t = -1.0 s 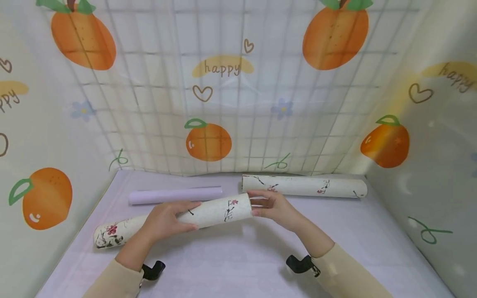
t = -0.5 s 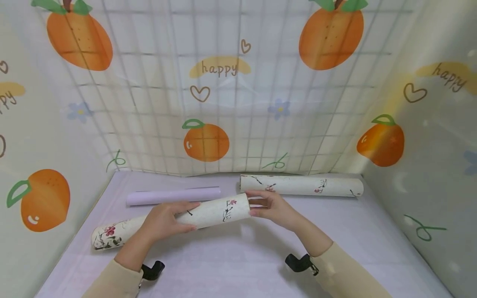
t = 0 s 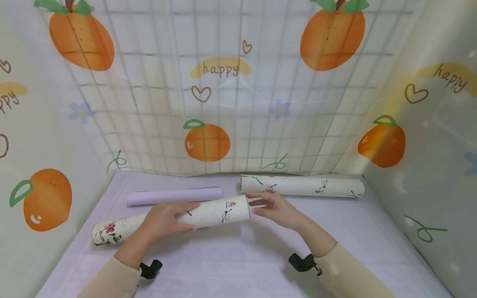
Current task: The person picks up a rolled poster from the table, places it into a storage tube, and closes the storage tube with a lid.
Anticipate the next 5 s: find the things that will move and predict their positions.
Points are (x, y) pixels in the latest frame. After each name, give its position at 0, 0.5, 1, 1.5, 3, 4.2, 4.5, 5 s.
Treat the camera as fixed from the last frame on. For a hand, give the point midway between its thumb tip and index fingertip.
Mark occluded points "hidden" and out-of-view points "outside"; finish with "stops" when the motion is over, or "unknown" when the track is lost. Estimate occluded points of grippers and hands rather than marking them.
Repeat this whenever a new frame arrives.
white floral storage tube: (173, 219) (167, 208) (164, 194) (164, 183) (167, 184) stops
left hand: (214, 213) (210, 204) (207, 189) (207, 180) (208, 180) (207, 179) (207, 180) (207, 188)
right hand: (264, 201) (274, 196) (285, 186) (288, 181) (301, 175) (305, 178) (301, 180) (298, 180)

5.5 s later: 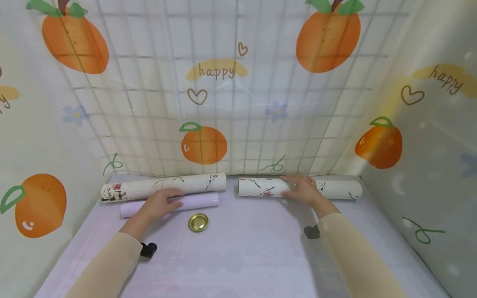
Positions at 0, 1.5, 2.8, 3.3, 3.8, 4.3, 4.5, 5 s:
white floral storage tube: (300, 189) (300, 196) (299, 203) (300, 206) (300, 209) (298, 209) stops
rolled lavender poster: (170, 204) (168, 208) (170, 210) (174, 210) (178, 212) (183, 212) (184, 212) (190, 212)
left hand: (201, 196) (198, 203) (199, 206) (203, 206) (208, 208) (212, 209) (213, 209) (218, 209)
right hand: (294, 183) (292, 191) (293, 198) (295, 202) (294, 204) (292, 205) stops

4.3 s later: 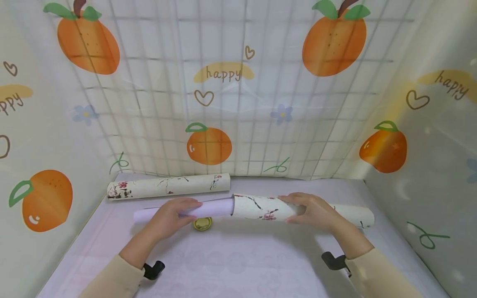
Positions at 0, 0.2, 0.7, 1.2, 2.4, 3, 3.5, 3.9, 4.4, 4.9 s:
rolled lavender poster: (188, 211) (189, 211) (195, 211) (198, 212) (203, 213) (207, 214) (211, 211) (211, 212) stops
left hand: (216, 209) (217, 209) (222, 209) (226, 210) (230, 210) (232, 211) (232, 205) (217, 204) (197, 205) (198, 208)
right hand: (296, 207) (295, 207) (293, 207) (291, 208) stops

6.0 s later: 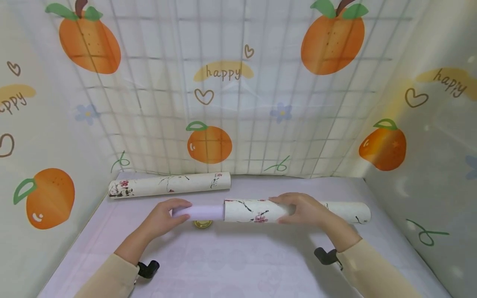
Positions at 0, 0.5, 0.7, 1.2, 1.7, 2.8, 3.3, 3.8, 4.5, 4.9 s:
left hand: (208, 208) (212, 209) (213, 208) (217, 210) (221, 209) (219, 206) (215, 205) (219, 207) (228, 209) (232, 208)

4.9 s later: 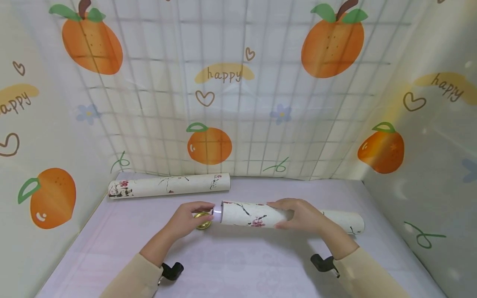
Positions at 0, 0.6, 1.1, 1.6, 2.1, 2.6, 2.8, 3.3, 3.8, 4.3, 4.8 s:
left hand: (231, 209) (236, 211) (237, 212) (237, 212) (232, 212) (224, 210) (222, 210) (222, 212) (223, 217) stops

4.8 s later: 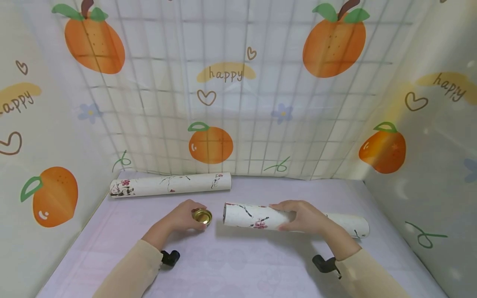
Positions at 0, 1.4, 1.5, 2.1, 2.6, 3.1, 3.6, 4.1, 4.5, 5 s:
round gold lid: (202, 216) (215, 206) (216, 205) (221, 206) (222, 208) (221, 209) (220, 211) (219, 210) stops
left hand: (224, 215) (234, 203) (235, 202) (237, 200) (238, 204) (238, 205) (237, 206) stops

